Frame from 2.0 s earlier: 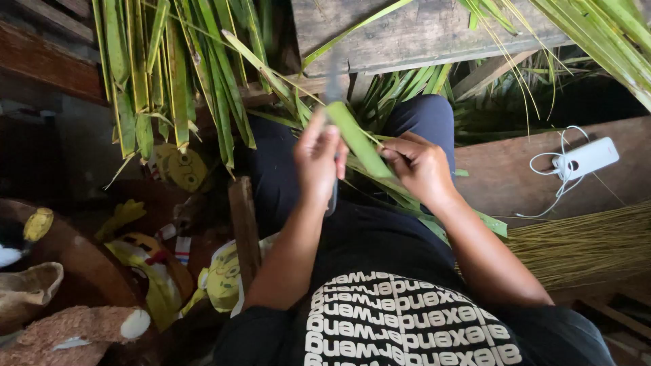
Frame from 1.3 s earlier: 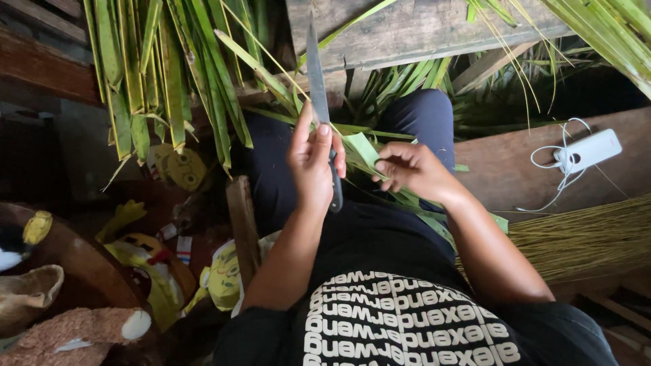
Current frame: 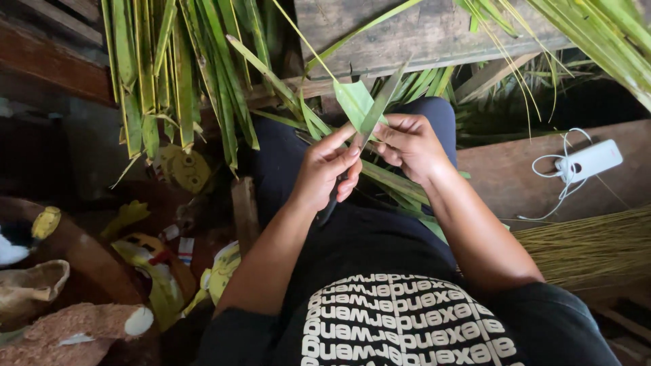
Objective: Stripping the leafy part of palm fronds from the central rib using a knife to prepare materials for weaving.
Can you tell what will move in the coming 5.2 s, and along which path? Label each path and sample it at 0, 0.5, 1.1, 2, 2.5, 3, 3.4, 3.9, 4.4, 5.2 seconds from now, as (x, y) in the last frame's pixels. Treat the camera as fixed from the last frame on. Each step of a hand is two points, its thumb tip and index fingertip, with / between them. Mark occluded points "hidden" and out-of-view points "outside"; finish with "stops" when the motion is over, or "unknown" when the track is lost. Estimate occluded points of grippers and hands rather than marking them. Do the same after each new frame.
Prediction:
black-handled knife: (361, 140) (365, 140) (373, 133) (387, 161) (379, 155) (380, 149) (369, 140) (362, 136) (392, 155) (362, 137)
palm leaflet with thin central rib: (356, 106) (362, 98) (370, 104) (369, 115) (362, 123) (366, 117) (370, 119) (388, 108) (442, 107) (463, 148)
left hand: (357, 151)/(359, 119) (353, 154)/(364, 121) (365, 152)/(366, 119) (386, 167)/(381, 130) (381, 156)/(374, 131) (379, 155)/(377, 133) (365, 145)/(363, 121) (364, 142)/(354, 107) (389, 170)/(372, 120) (358, 147)/(362, 131)
right hand: (376, 128)/(373, 135) (385, 134)/(375, 139) (392, 143)/(384, 142) (403, 143)/(397, 147) (393, 147)/(389, 146) (396, 148)/(391, 143) (394, 147)/(391, 152) (407, 140)/(401, 140) (389, 130)/(397, 124) (404, 149)/(405, 151)

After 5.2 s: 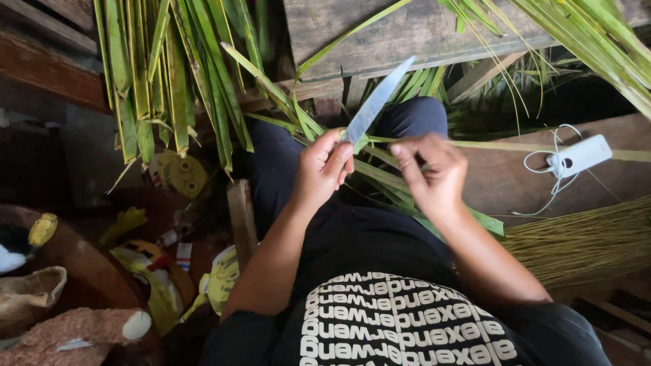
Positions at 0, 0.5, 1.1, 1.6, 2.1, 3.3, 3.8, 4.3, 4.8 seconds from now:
black-handled knife: (353, 136) (361, 144) (369, 145) (350, 129) (347, 129) (360, 131) (353, 127) (358, 123) (354, 132)
palm leaflet with thin central rib: (453, 144) (449, 193) (394, 147) (384, 142) stops
left hand: (349, 146)/(353, 130) (359, 151)/(337, 101) (365, 153)/(338, 99) (351, 138)/(342, 105) (343, 127)/(344, 106) (359, 140)/(361, 113) (354, 134)/(353, 103) (356, 129)/(352, 105) (354, 132)/(358, 112)
right hand: (394, 147)/(395, 149) (384, 150)/(375, 139) (381, 145)/(375, 137) (378, 145)/(371, 139) (379, 144)/(371, 138) (383, 142)/(376, 135) (382, 143)/(376, 137) (383, 144)/(376, 138) (386, 146)/(379, 142)

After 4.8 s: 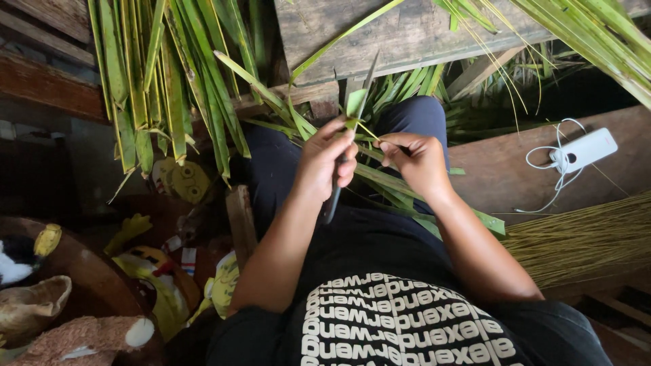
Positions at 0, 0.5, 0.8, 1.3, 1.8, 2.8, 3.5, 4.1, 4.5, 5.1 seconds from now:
black-handled knife: (351, 134) (344, 126) (333, 128) (371, 152) (337, 131) (373, 157) (368, 150) (340, 131) stops
left hand: (350, 134)/(354, 114) (345, 135)/(342, 104) (334, 136)/(326, 107) (372, 158)/(371, 126) (341, 137)/(334, 109) (373, 164)/(372, 128) (369, 158)/(365, 121) (342, 135)/(340, 108) (340, 137)/(333, 110) (340, 135)/(332, 109)

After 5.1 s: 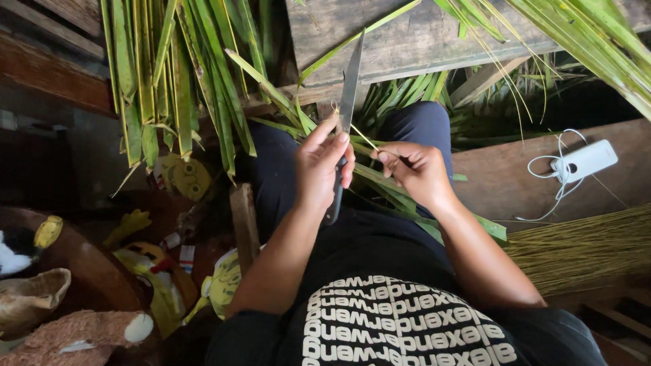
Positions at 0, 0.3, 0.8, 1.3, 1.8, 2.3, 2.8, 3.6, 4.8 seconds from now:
black-handled knife: (344, 130) (327, 125) (359, 141) (372, 150) (348, 140) (334, 132) (339, 134) (322, 126) (377, 162)
palm leaflet with thin central rib: (380, 153) (386, 158) (387, 152) (390, 152) (387, 156) (389, 157) (392, 157) (397, 153) (393, 148)
left hand: (346, 136)/(339, 110) (329, 130)/(320, 105) (359, 149)/(354, 118) (371, 157)/(369, 124) (349, 146)/(341, 117) (336, 139)/(327, 110) (340, 141)/(330, 114) (325, 135)/(309, 105) (376, 164)/(377, 129)
right hand: (383, 157)/(376, 153) (389, 161)/(381, 156) (392, 156)/(383, 151) (390, 156)/(383, 151) (385, 159)/(380, 151) (387, 159)/(382, 155) (389, 159)/(384, 154) (396, 157)/(392, 151) (390, 153)/(386, 155)

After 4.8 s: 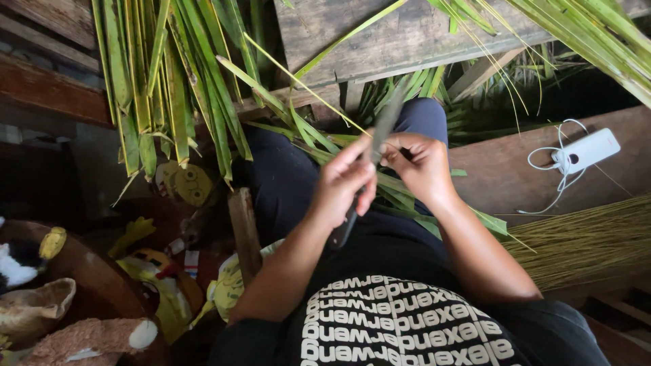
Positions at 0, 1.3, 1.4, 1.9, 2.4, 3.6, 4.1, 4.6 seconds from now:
black-handled knife: (371, 163) (366, 162) (344, 150) (339, 147) (371, 161) (348, 148) (327, 143) (335, 142)
left hand: (370, 165)/(370, 130) (369, 163)/(363, 128) (347, 151)/(343, 125) (340, 146)/(332, 120) (372, 161)/(368, 130) (351, 147)/(345, 118) (327, 138)/(313, 111) (338, 145)/(322, 113)

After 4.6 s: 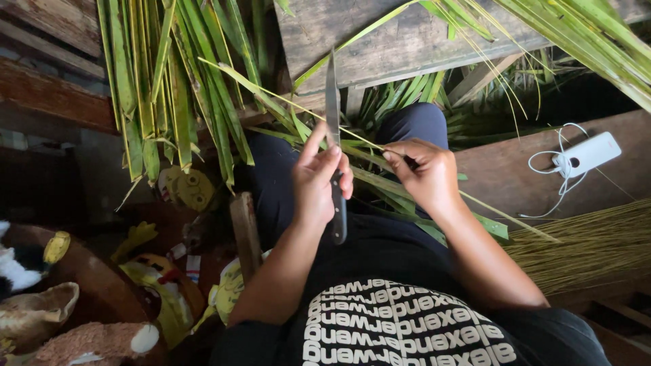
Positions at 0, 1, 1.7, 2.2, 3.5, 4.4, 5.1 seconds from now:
black-handled knife: (335, 146) (360, 168) (371, 169) (342, 152) (358, 150) (362, 160) (350, 157)
palm leaflet with thin central rib: (384, 150) (381, 146) (372, 141) (374, 150) (367, 136) (348, 126) (338, 123)
left hand: (337, 150)/(322, 119) (363, 160)/(356, 128) (373, 167)/(368, 135) (344, 150)/(339, 123) (356, 160)/(368, 133) (365, 163)/(356, 124) (351, 160)/(341, 124)
right hand: (389, 155)/(385, 152) (387, 151)/(380, 150) (386, 155)/(377, 153) (385, 159)/(378, 156) (360, 96)/(357, 99) (367, 147)/(362, 143) (367, 154)/(360, 150)

